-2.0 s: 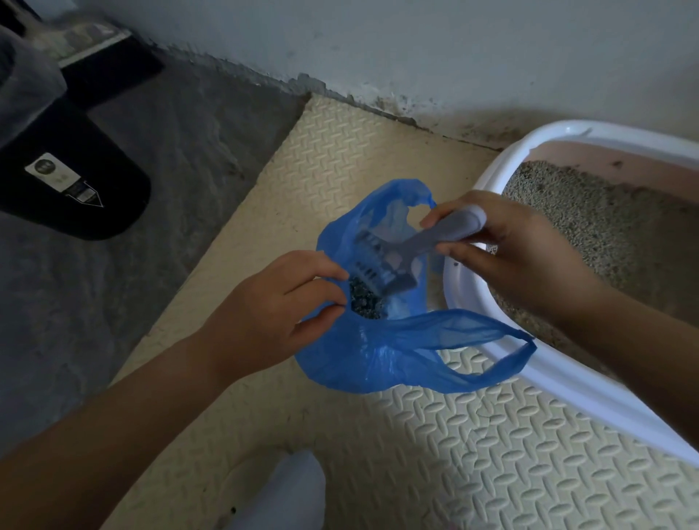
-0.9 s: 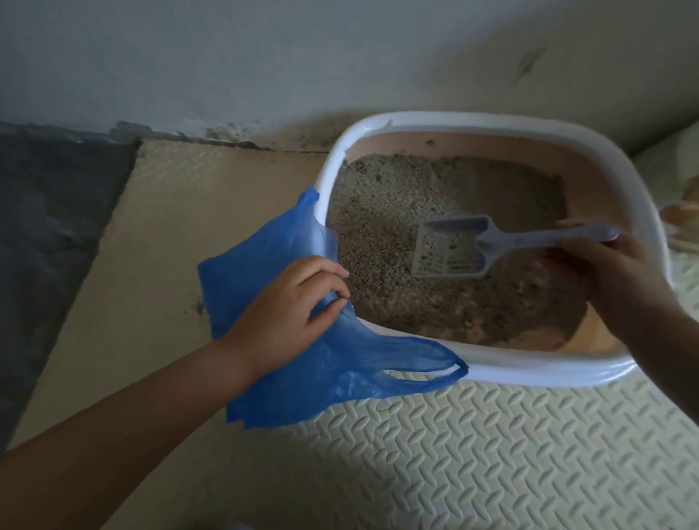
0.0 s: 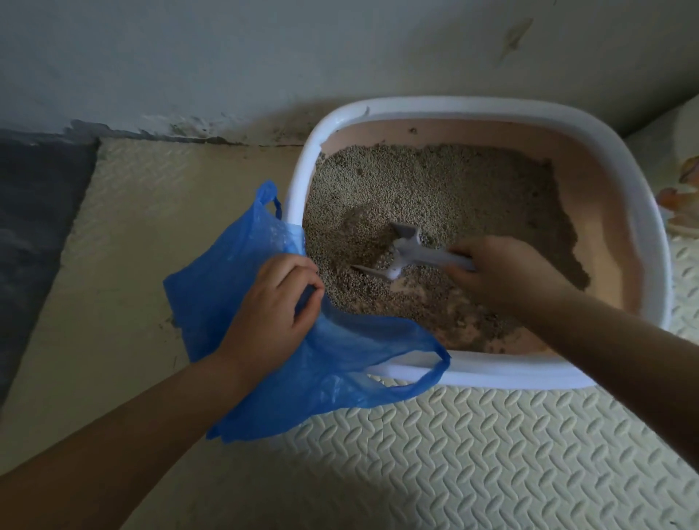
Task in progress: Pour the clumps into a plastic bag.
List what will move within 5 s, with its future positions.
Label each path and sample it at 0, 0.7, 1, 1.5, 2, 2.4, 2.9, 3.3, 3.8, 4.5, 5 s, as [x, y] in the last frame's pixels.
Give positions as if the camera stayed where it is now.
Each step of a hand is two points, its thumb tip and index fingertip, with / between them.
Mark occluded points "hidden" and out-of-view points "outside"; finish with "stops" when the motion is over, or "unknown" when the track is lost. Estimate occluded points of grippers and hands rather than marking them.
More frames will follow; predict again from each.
gray slotted litter scoop: [404, 251] [407, 197] [415, 208] [432, 204] [431, 209] [380, 185] [374, 182] [369, 186] [397, 208] [360, 220] [405, 217]
right hand: [445, 259]/[446, 263] [454, 234]/[457, 224] [475, 249]/[475, 234] [497, 255]/[494, 234] [491, 231]/[495, 241] [409, 190]/[421, 210] [417, 206]/[415, 189] [415, 209]/[404, 206] [453, 221]/[441, 217] [412, 225]/[399, 219] [467, 249]/[452, 229]

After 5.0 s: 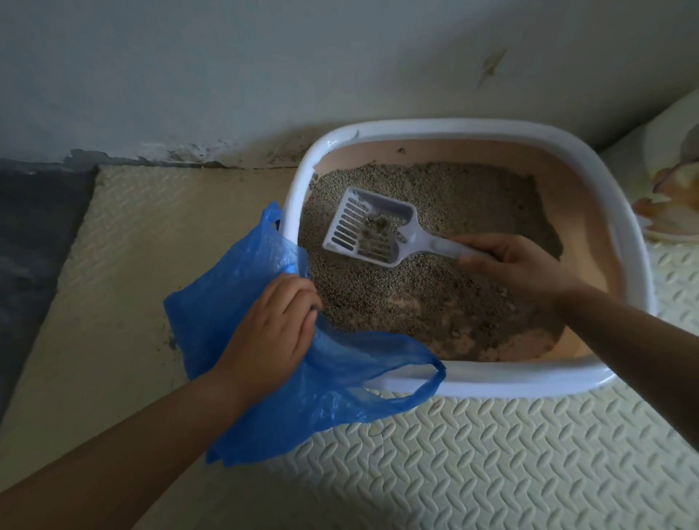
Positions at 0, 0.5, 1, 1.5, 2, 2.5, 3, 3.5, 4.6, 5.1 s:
gray slotted litter scoop: [395, 233] [501, 243] [524, 291] [417, 312] [363, 262] [423, 258] [438, 257] [442, 252] [241, 349] [139, 384]
blue plastic bag: [275, 348] [278, 355] [281, 357] [277, 353] [279, 351] [278, 355] [278, 357] [278, 358] [176, 420] [143, 440]
left hand: [309, 304]/[315, 310] [340, 342]/[328, 337] [347, 361]/[329, 340] [328, 353]/[324, 330] [330, 354]/[324, 332] [329, 354]/[325, 333] [331, 356]/[325, 336] [330, 357]/[326, 336] [140, 452]/[135, 432] [81, 459]/[93, 449]
right hand: [456, 261]/[441, 242] [564, 253]/[558, 234] [579, 280]/[574, 270] [460, 304]/[456, 302] [406, 276]/[401, 268] [478, 277]/[475, 258] [501, 277]/[493, 256] [499, 279]/[493, 260] [318, 335]/[308, 305] [210, 357]/[176, 340]

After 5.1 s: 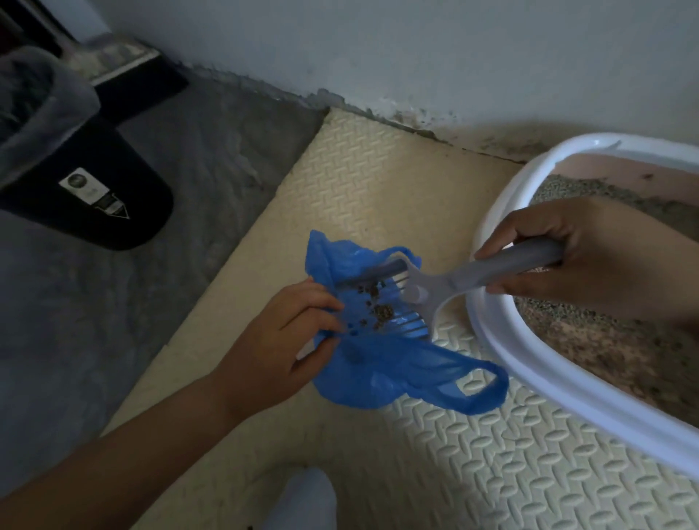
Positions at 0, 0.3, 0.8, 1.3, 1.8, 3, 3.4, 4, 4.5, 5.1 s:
gray slotted litter scoop: [421, 288] [452, 264] [425, 283] [427, 276] [429, 270] [562, 277] [698, 313] [645, 308] [564, 251] [604, 261]
blue plastic bag: [377, 333] [385, 320] [399, 322] [400, 320] [401, 318] [432, 327] [478, 325] [474, 317] [473, 315] [478, 318]
left hand: [337, 323]/[338, 321] [339, 325]/[341, 322] [364, 327]/[366, 320] [363, 326]/[367, 321] [360, 328]/[365, 324] [420, 331]/[416, 329] [535, 334]/[532, 334] [521, 313]/[515, 313] stops
right hand: [489, 293]/[475, 267] [518, 283]/[519, 241] [494, 287]/[481, 263] [479, 288]/[463, 262] [463, 271]/[452, 245] [680, 268]/[665, 248] outside outside [618, 269]/[616, 262] [666, 303]/[657, 289]

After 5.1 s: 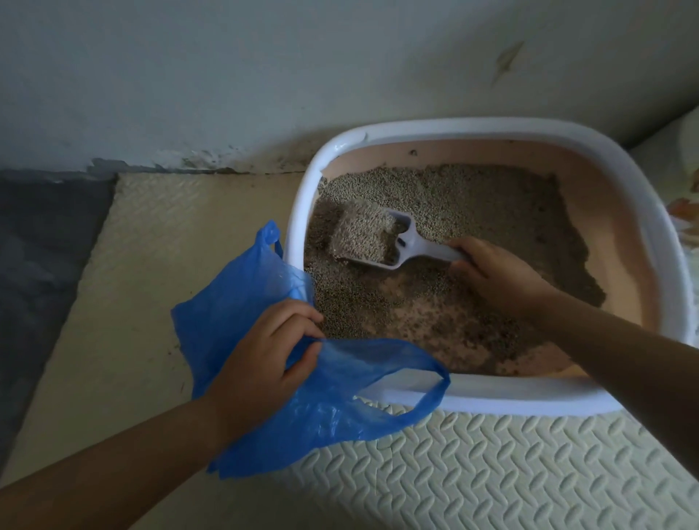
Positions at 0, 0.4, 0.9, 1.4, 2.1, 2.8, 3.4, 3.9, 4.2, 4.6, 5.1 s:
gray slotted litter scoop: [399, 242] [441, 215] [451, 219] [450, 215] [393, 265] [379, 227] [434, 228] [440, 244] [441, 244] [430, 249] [420, 239]
blue plastic bag: [278, 361] [274, 366] [273, 367] [274, 366] [277, 365] [280, 362] [277, 364] [276, 366] [276, 367] [277, 368] [260, 380]
left hand: [319, 338]/[320, 338] [321, 340]/[322, 341] [320, 341]/[322, 342] [321, 340]/[322, 341] [320, 338]/[320, 336] [319, 338]/[319, 338] [319, 338]/[321, 339] [320, 341]/[321, 339] [319, 343]/[323, 340] [317, 352]/[325, 342] [280, 363]/[282, 363]
right hand: [452, 260]/[446, 249] [503, 251]/[496, 243] [517, 252]/[509, 241] [518, 248]/[508, 234] [449, 252]/[447, 259] [440, 241]/[429, 231] [508, 248]/[493, 229] [510, 263]/[495, 249] [505, 269]/[512, 251] [499, 271]/[508, 251] [502, 268]/[503, 242]

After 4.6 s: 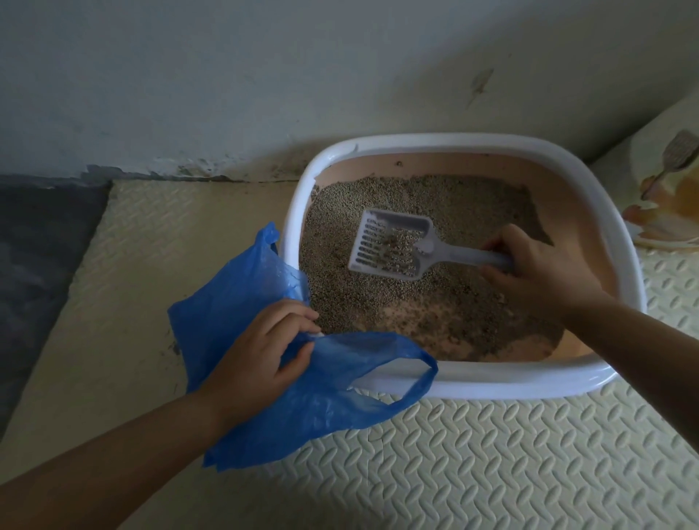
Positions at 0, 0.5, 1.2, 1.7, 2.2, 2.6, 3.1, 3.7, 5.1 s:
gray slotted litter scoop: [417, 249] [408, 239] [317, 299] [195, 353] [146, 349] [150, 353] [248, 296] [456, 246] [413, 242]
blue plastic bag: [275, 358] [261, 367] [215, 394] [189, 416] [186, 415] [191, 412] [206, 400] [276, 360] [278, 356]
left hand: [313, 342]/[321, 334] [279, 350]/[280, 352] [194, 420]/[197, 414] [160, 459]/[167, 450] [163, 455]/[173, 446] [167, 447]/[177, 436] [185, 429]/[193, 419] [322, 350]/[326, 351] [324, 353]/[314, 325]
right hand: [480, 267]/[487, 249] [482, 265]/[482, 241] [404, 286]/[383, 262] [249, 322]/[231, 299] [161, 333]/[149, 308] [174, 341]/[158, 319] [293, 252]/[287, 229] [513, 233]/[520, 213] [455, 254]/[463, 254]

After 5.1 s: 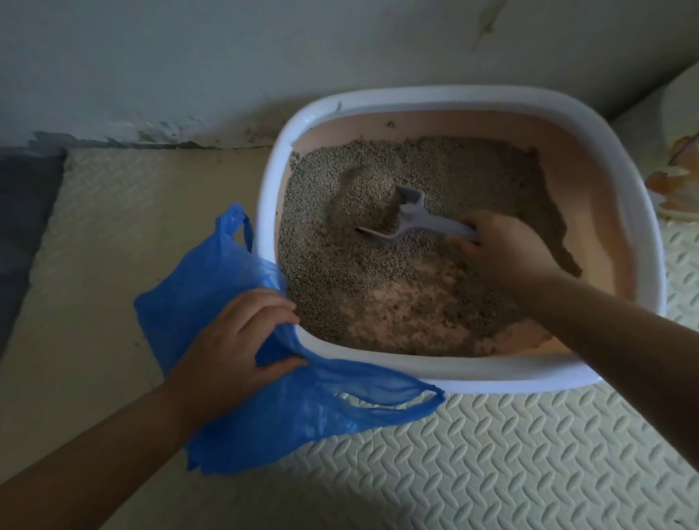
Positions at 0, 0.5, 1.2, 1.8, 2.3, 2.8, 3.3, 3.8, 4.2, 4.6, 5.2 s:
gray slotted litter scoop: [406, 219] [362, 194] [419, 197] [422, 196] [432, 262] [357, 278] [357, 242] [425, 219] [449, 211] [479, 191] [434, 175]
blue plastic bag: [253, 355] [256, 356] [251, 360] [250, 360] [247, 359] [250, 357] [251, 354] [248, 361] [246, 362] [257, 354] [263, 338]
left hand: [305, 351]/[294, 318] [311, 355]/[299, 324] [309, 359]/[301, 327] [307, 361]/[302, 328] [298, 355]/[298, 325] [294, 342]/[294, 323] [297, 340]/[294, 321] [299, 347]/[298, 324] [302, 353]/[299, 326] [313, 354]/[308, 314] [317, 352]/[307, 315]
right hand: [452, 232]/[461, 231] [400, 215]/[408, 214] [488, 240]/[482, 230] [493, 246]/[486, 226] [493, 257]/[479, 243] [404, 270]/[392, 264] [421, 261]/[411, 247] [497, 254]/[486, 231] [515, 244]/[505, 225] [516, 202]/[519, 221] [439, 219]/[432, 211]

